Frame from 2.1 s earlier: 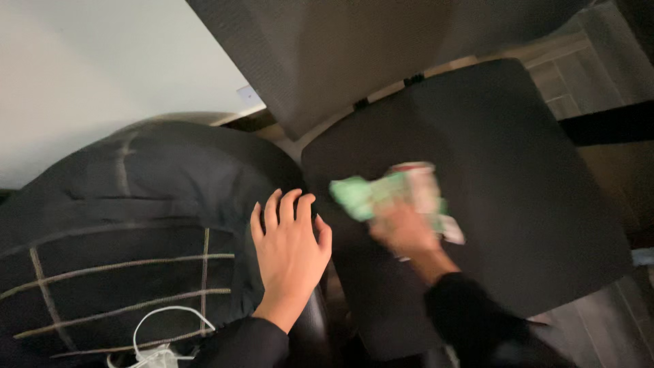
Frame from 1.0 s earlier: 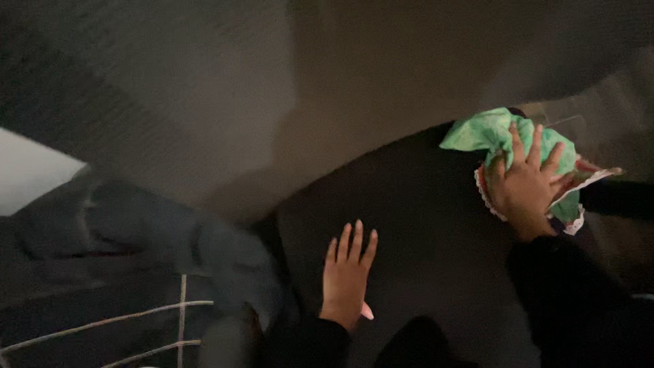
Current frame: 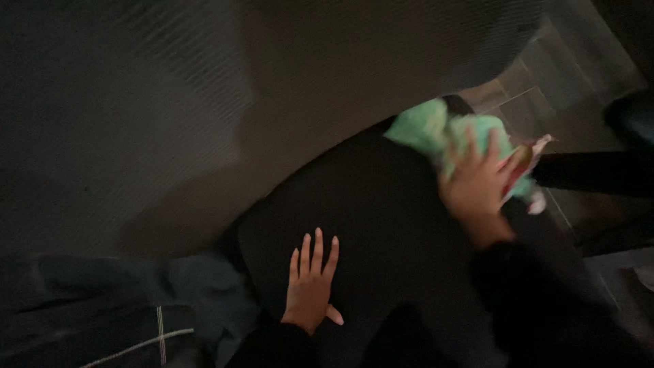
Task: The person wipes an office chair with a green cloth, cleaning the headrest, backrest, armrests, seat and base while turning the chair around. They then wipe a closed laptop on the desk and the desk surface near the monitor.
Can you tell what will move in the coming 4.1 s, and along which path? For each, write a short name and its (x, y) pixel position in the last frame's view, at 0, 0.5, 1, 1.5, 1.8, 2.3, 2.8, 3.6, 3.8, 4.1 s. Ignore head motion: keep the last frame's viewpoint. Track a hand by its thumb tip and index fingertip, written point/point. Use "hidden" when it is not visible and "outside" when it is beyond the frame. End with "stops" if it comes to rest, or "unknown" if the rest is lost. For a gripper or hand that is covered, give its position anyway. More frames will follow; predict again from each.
green cloth with red trim: (465, 148) (467, 173) (441, 200) (405, 195) (420, 194) (332, 290) (192, 288) (181, 192) (206, 205) (262, 235)
left hand: (345, 322)/(334, 241) (328, 294)/(318, 218) (322, 256)/(311, 193) (310, 254)/(297, 228) (249, 282)/(216, 257) (189, 286)/(144, 273) (169, 234)/(173, 213) (206, 225)/(219, 211) (218, 225)/(233, 214) (220, 200)/(217, 177)
right hand: (433, 166)/(448, 130) (443, 193)/(450, 161) (411, 235)/(408, 203) (399, 224)/(392, 192) (386, 219)/(389, 190) (338, 314)/(322, 290) (162, 332)/(146, 285) (170, 204)/(153, 168) (191, 222)/(172, 186) (252, 262)/(233, 227)

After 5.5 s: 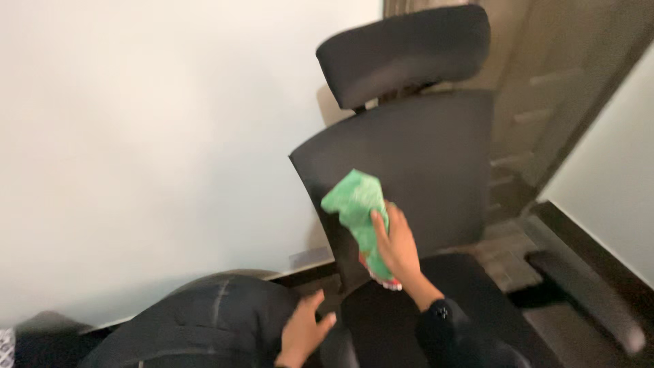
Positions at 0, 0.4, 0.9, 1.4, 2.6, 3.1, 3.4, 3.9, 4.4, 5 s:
green cloth with red trim: (361, 217) (357, 161) (313, 185) (282, 221) (315, 207) (361, 148) (353, 128) (295, 148) (380, 109) (388, 181)
left hand: (332, 318)/(318, 293) (290, 214)/(261, 174) (262, 181)/(251, 176) (274, 178)/(258, 167) (265, 215)/(244, 169) (301, 169)/(263, 142) (290, 152)/(274, 143) (288, 160)/(278, 150) (296, 155)/(275, 143) (289, 162)/(272, 153)
right hand: (376, 214)/(385, 205) (362, 157)/(370, 138) (294, 198)/(294, 167) (268, 251)/(255, 229) (309, 224)/(288, 200) (366, 154)/(357, 132) (341, 111)/(352, 81) (280, 146)/(276, 108) (386, 80)/(395, 80) (371, 182)/(378, 148)

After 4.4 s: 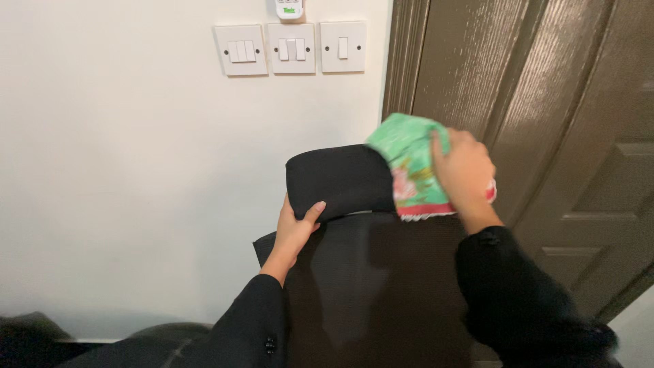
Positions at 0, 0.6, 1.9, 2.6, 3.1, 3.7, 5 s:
green cloth with red trim: (424, 166) (427, 245) (466, 263) (472, 259) outside outside outside
black office chair: (373, 276) (373, 276) (373, 276) (373, 276) (373, 276) (407, 276) (427, 279)
left hand: (322, 203)/(305, 186) (313, 209)/(299, 195) (284, 204)/(268, 195) (312, 169)/(290, 160) (341, 285)/(338, 272) outside/(305, 339) outside/(387, 358)
right hand: (433, 136)/(445, 137) (406, 242)/(419, 206) (458, 256)/(453, 253) (469, 254)/(466, 249) outside outside outside

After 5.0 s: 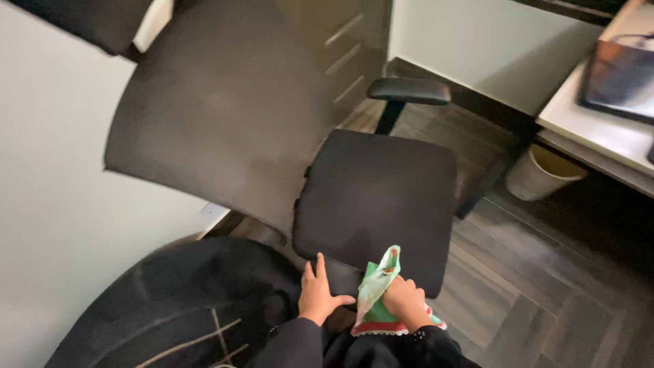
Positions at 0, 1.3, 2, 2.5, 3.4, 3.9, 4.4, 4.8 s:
green cloth with red trim: (380, 296) (484, 366) (534, 348) outside outside outside outside outside
black office chair: (296, 169) (363, 212) (449, 230) (496, 249) (537, 295) outside outside outside
left hand: (352, 301)/(317, 254) (318, 280)/(307, 278) (417, 344)/(401, 325) outside (457, 230)/(448, 175) outside outside outside
right hand: (381, 290)/(386, 281) outside/(490, 364) (527, 361)/(533, 345) outside outside outside outside outside

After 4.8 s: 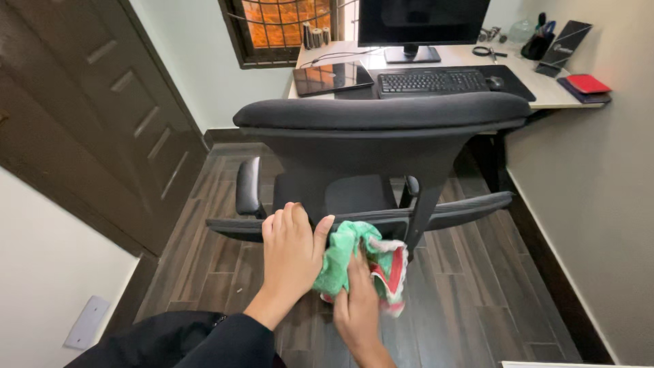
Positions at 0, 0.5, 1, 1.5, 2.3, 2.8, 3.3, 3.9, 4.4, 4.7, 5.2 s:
green cloth with red trim: (360, 262) (392, 275) (452, 216) (478, 207) (550, 284) (569, 295) (590, 258) (577, 278) (600, 302) (623, 338) outside
black office chair: (363, 199) (371, 207) (382, 201) (386, 218) (434, 274) (431, 286) (438, 274) (461, 266) (471, 292) (477, 308) (483, 304)
left hand: (331, 217)/(303, 206) (341, 215)/(306, 224) (358, 213)/(314, 228) (352, 225)/(313, 235) (391, 262)/(347, 266) (394, 276)/(351, 279) (431, 278)/(385, 287) (411, 260)/(367, 265) (425, 281)/(388, 286) (438, 292)/(403, 287) (386, 322)/(387, 275)
right hand: (346, 288)/(349, 243) (392, 305)/(403, 270) (451, 228)/(467, 199) (475, 203)/(477, 198) (548, 282)/(562, 270) (569, 295)/(581, 287) (587, 252)/(593, 246) (577, 279)/(584, 267) (599, 304)/(609, 298) (628, 350)/(645, 329) outside/(636, 329)

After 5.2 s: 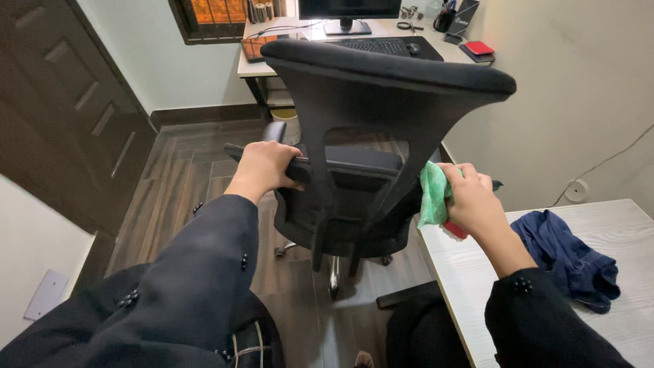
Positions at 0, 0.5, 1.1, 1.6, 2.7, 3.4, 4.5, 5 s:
green cloth with red trim: (436, 196) (447, 175) (446, 162) (438, 142) (482, 109) (494, 101) (486, 100) (443, 94)
black office chair: (358, 169) (364, 154) (362, 144) (374, 125) (408, 105) (416, 101) (416, 97) (398, 95)
left hand: (299, 189)/(299, 160) (316, 174)/(303, 151) (318, 164)/(311, 139) (320, 132)/(315, 113) (391, 110)/(368, 96) (408, 109)/(384, 97) (394, 104)/(379, 88) (380, 101)/(376, 98)
right hand: (452, 201)/(438, 170) (456, 181)/(457, 151) (449, 163)/(456, 141) (444, 153)/(448, 127) (486, 125)/(489, 93) (496, 116)/(498, 87) (485, 112)/(496, 84) (431, 113)/(460, 80)

